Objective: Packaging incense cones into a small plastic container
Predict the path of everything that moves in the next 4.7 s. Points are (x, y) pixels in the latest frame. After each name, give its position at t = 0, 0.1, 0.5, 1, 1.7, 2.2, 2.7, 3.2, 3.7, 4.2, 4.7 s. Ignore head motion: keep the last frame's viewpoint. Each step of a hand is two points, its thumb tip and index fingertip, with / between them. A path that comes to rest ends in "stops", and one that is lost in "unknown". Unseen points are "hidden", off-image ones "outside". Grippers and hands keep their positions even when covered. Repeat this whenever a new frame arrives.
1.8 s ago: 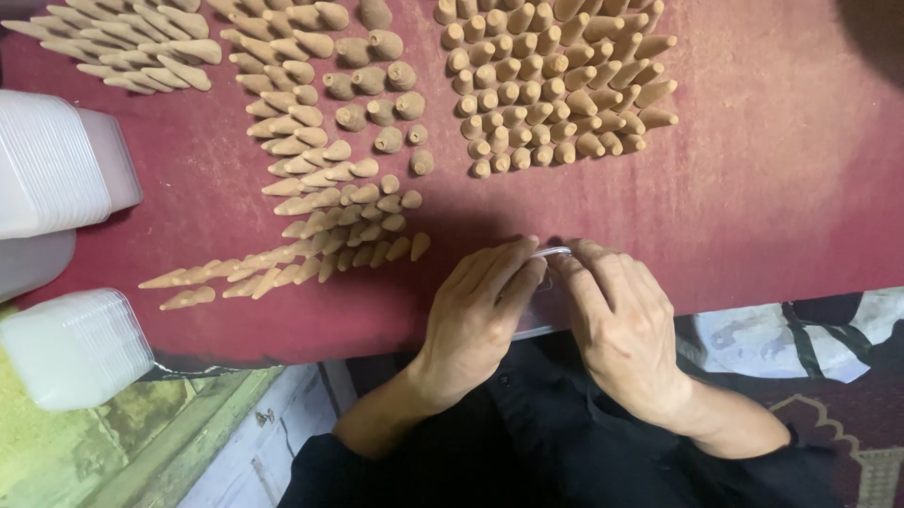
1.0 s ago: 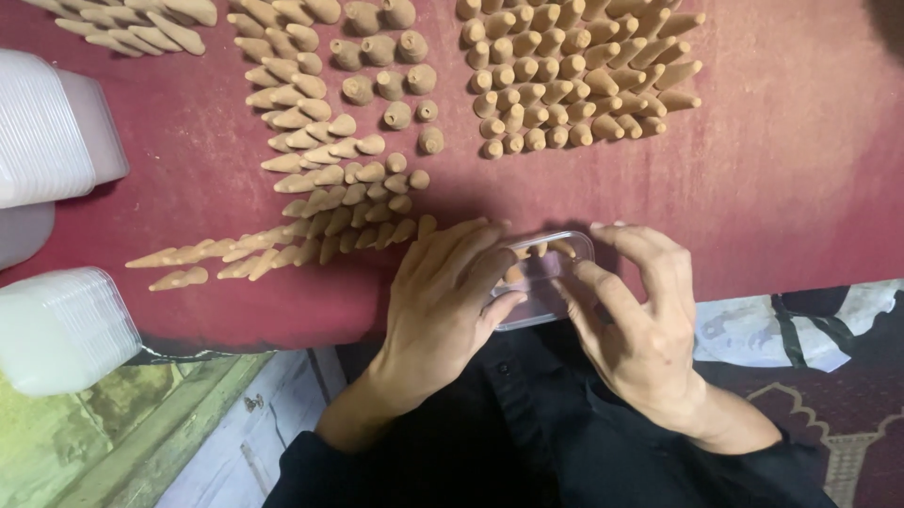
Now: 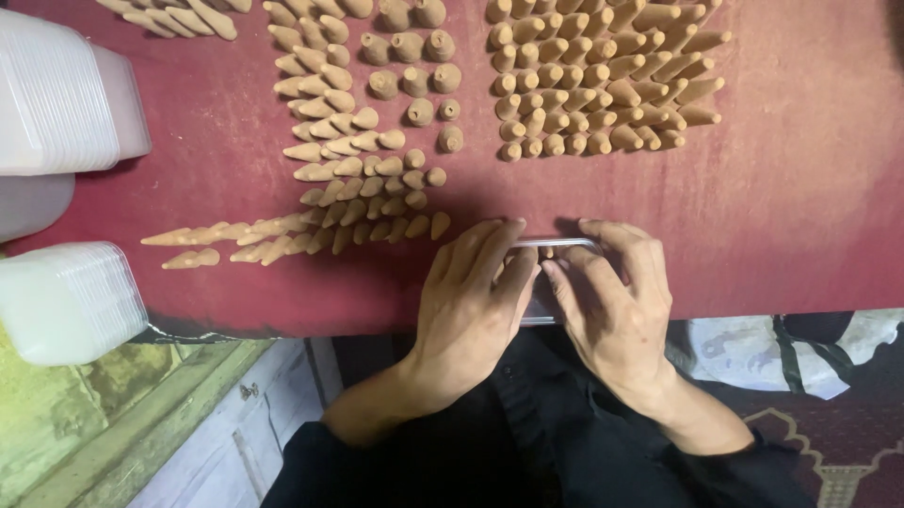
small clear plastic container: (544, 281) (546, 281) (546, 279) (547, 278) (544, 279) (539, 278) (552, 275) (548, 272) (558, 277) (563, 286) (536, 282)
tan incense cone: hidden hidden hidden hidden hidden hidden (577, 292) (615, 301) (594, 303) (581, 291) (522, 292)
tan incense cone: hidden hidden hidden hidden hidden hidden hidden hidden hidden (530, 274) (467, 290)
left hand: (533, 259)/(525, 256) (537, 259)/(529, 260) (531, 250)/(526, 256) (532, 287)/(516, 258) (510, 277)/(507, 255) (520, 271)/(509, 247) (504, 285)/(487, 263) (495, 263)/(489, 248) (516, 278)/(511, 259) (522, 273)/(513, 259) (479, 297)/(468, 282)
right hand: (548, 262)/(567, 251) (560, 266)/(579, 252) (565, 265)/(583, 246) (552, 276)/(573, 256) (528, 280)/(529, 262) (528, 267)/(528, 248) (579, 310)/(594, 295) (613, 307)/(619, 283) (586, 309)/(603, 294) (582, 304)/(591, 291) (533, 312)/(541, 299)

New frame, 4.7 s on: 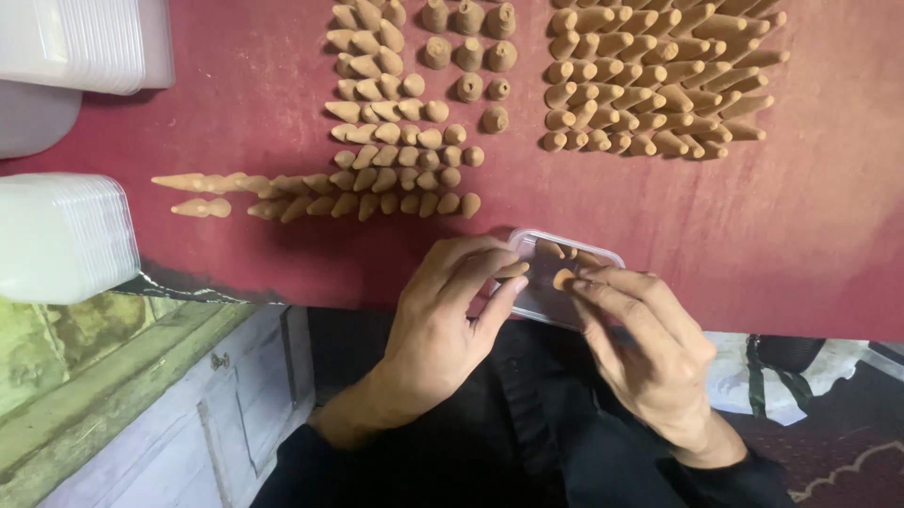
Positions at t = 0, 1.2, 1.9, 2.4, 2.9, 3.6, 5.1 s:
tan incense cone: (511, 270) (504, 276) (477, 221) (459, 186) (473, 184) stops
left hand: (522, 278)/(515, 261) (503, 278)/(497, 268) (471, 296)/(468, 272) (367, 258)/(357, 258) (345, 245)/(332, 249) (304, 274)/(312, 272) (259, 219)/(334, 217)
right hand: (572, 300)/(583, 288) (538, 265)/(544, 250) (482, 302)/(494, 284) (443, 195)/(444, 191) (464, 205)/(470, 186) (442, 238)/(446, 214) (435, 115)/(430, 90)

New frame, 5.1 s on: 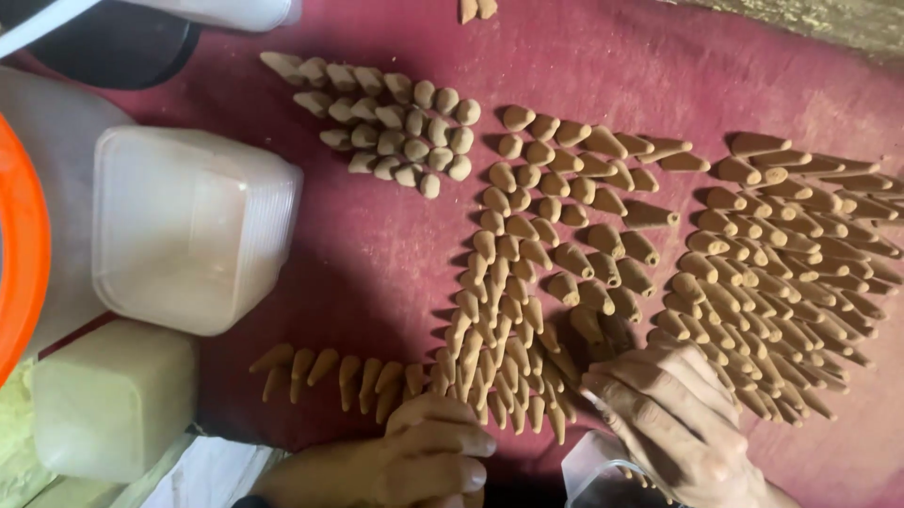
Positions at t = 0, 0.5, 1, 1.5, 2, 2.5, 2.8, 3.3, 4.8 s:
small clear plastic container: (610, 476) (610, 476) (610, 476) (610, 476) (610, 476) (610, 476) (610, 476) (610, 476) (642, 497)
tan incense cone: (501, 178) (501, 178) (501, 178) (501, 178) (507, 174) (518, 194) (562, 396) outside (652, 504)
left hand: outside/(476, 486) (480, 445)/(510, 450) (504, 454)/(503, 442) (522, 402)/(494, 383) (536, 379)/(482, 316) (543, 390)/(487, 322) (562, 494)/(525, 402) outside outside/(634, 490)
right hand: (594, 408)/(593, 382) (597, 410)/(588, 388) (563, 409)/(551, 392) (561, 356)/(570, 349) (534, 194)/(543, 175) (551, 217)/(567, 208) (598, 461)/(612, 428) outside outside

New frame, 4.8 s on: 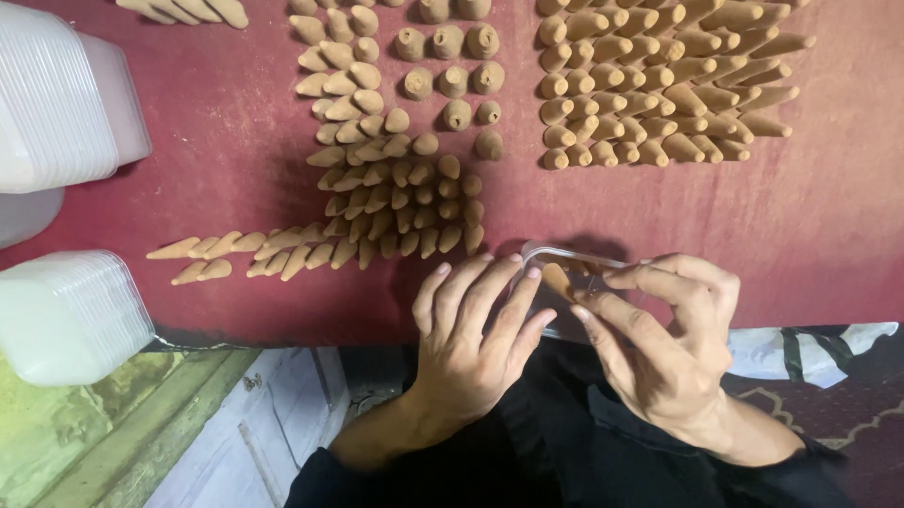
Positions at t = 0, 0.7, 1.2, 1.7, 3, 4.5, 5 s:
tan incense cone: (559, 282) (562, 285) (607, 289) (599, 290) (599, 290) (599, 290) hidden
tan incense cone: (472, 185) (472, 185) (472, 185) (472, 185) (458, 203) (601, 303) (581, 279)
left hand: (553, 313)/(536, 272) (554, 307)/(535, 277) (602, 340)/(590, 313) (583, 344)/(568, 320) (401, 288)/(381, 282) (610, 361)/(606, 321) (609, 335)/(583, 301)
right hand: (576, 307)/(592, 292) (575, 309)/(589, 298) (610, 314)/(631, 302) (594, 333)/(618, 319) (427, 239)/(420, 209) (619, 329)/(631, 328) (598, 302)/(611, 298)

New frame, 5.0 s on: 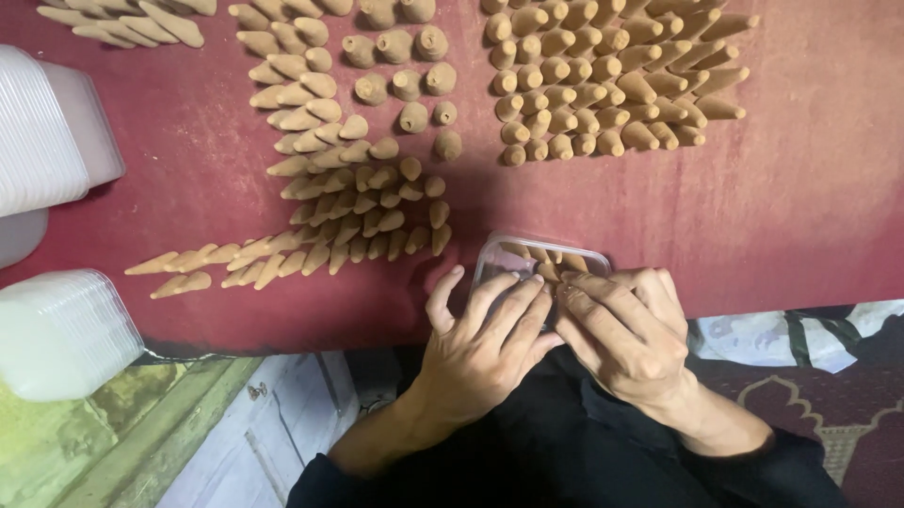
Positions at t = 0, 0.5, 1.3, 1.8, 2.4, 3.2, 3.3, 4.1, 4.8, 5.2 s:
tan incense cone: (435, 186) (435, 186) (427, 191) (422, 194) (475, 253) (526, 264) (526, 263) hidden hidden hidden
left hand: (569, 330)/(543, 297) (559, 334)/(528, 295) (446, 273)/(396, 227) (437, 258)/(396, 215) (501, 359)/(466, 290) (553, 334)/(529, 285) (554, 332)/(528, 284) (460, 328)/(434, 302) (355, 205)/(310, 159) (349, 200)/(315, 152)
right hand: (553, 297)/(567, 293) (543, 301)/(555, 296) (429, 227)/(428, 213) (415, 209)/(409, 189) (466, 297)/(477, 289) (534, 294)/(537, 281) (533, 291)/(538, 278) (482, 315)/(487, 288) (346, 153)/(336, 135) (342, 147)/(341, 136)

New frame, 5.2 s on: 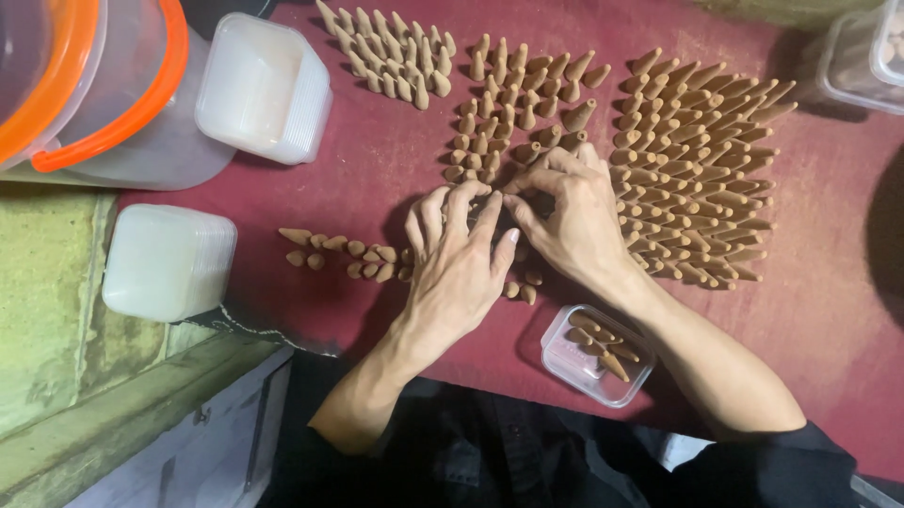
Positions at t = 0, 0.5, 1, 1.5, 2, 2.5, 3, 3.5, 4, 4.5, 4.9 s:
tan incense cone: hidden (555, 235) (618, 334) (587, 323) (588, 313) (588, 317) (595, 313) (600, 314) (600, 312) (601, 310) (594, 313)
left hand: (514, 235)/(497, 198) (560, 305)/(553, 248) (618, 384)/(624, 343) (591, 380)/(587, 331) (598, 369)/(591, 320) (598, 372)/(588, 318) (610, 370)/(598, 321) (610, 351)/(595, 314) (593, 323)/(601, 313) (606, 323)/(605, 317) (600, 345)/(588, 307)
right hand: (513, 202)/(515, 195) (562, 258)/(570, 247) (628, 358)/(636, 351) (594, 344)/(599, 334) (593, 331)/(601, 327) (604, 346)/(625, 330) (630, 369)/(646, 354) (638, 368)/(646, 353) (634, 364)/(649, 359) (634, 369)/(655, 357) (623, 353)/(646, 345)

